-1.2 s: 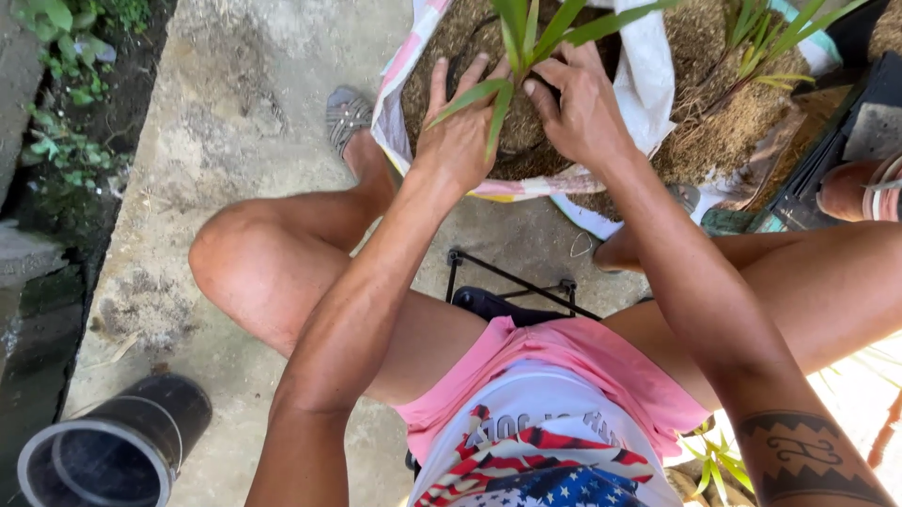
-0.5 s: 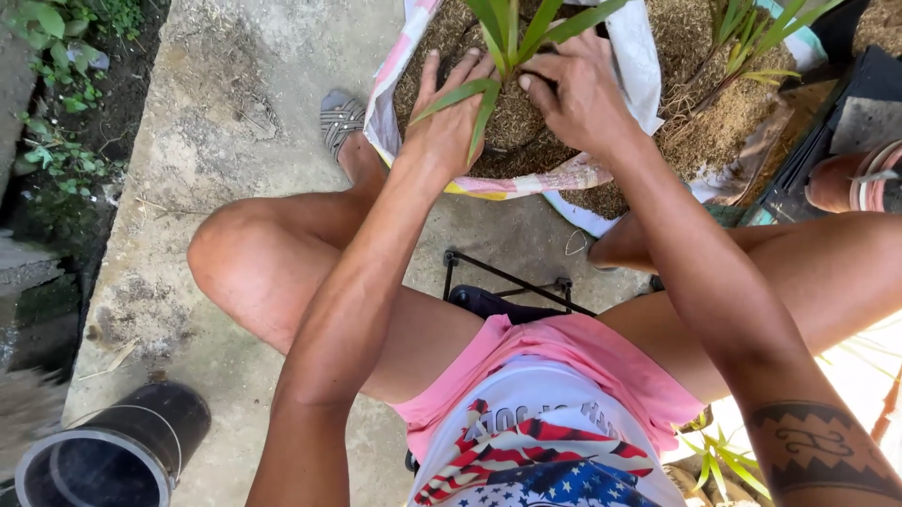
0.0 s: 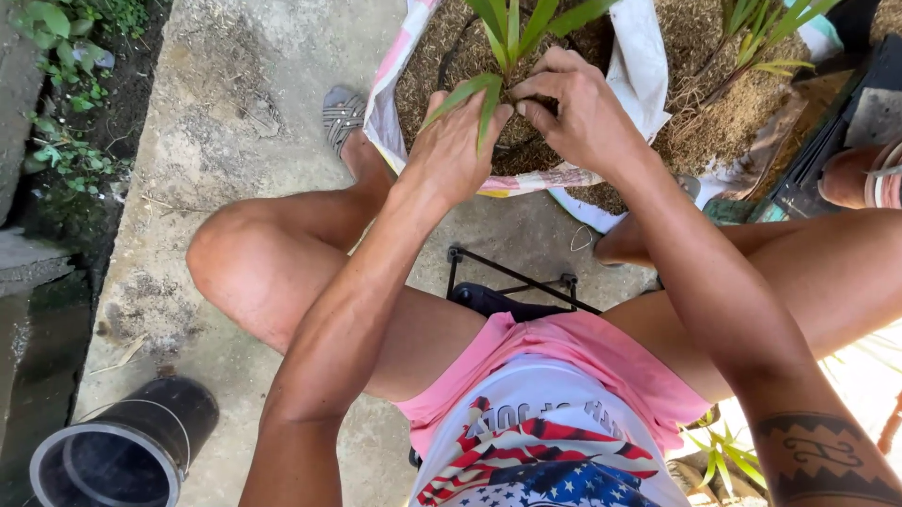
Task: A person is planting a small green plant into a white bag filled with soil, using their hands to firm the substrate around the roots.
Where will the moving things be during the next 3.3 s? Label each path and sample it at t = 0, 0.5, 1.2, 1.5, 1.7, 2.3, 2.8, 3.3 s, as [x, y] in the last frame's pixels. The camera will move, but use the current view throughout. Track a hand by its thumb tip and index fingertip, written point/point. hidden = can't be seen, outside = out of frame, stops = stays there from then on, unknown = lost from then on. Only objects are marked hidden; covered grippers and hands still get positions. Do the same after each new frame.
black pot with green plant: [512, 83] [512, 83] [512, 83] [512, 83] [512, 83] [519, 70] [513, 42] [506, 67]
left hand: [500, 107]/[507, 115] [496, 122]/[499, 143] [488, 114]/[499, 51] [487, 112]/[505, 46] [450, 84]/[469, 88] [453, 101]/[448, 115] [423, 62]/[432, 101] [482, 120]/[451, 155]
right hand: [522, 110]/[516, 96] [552, 108]/[511, 86] [504, 93]/[517, 77] [502, 107]/[497, 51] [571, 35]/[578, 42] [585, 32]/[584, 66] [608, 12]/[587, 47] [550, 31]/[552, 30]

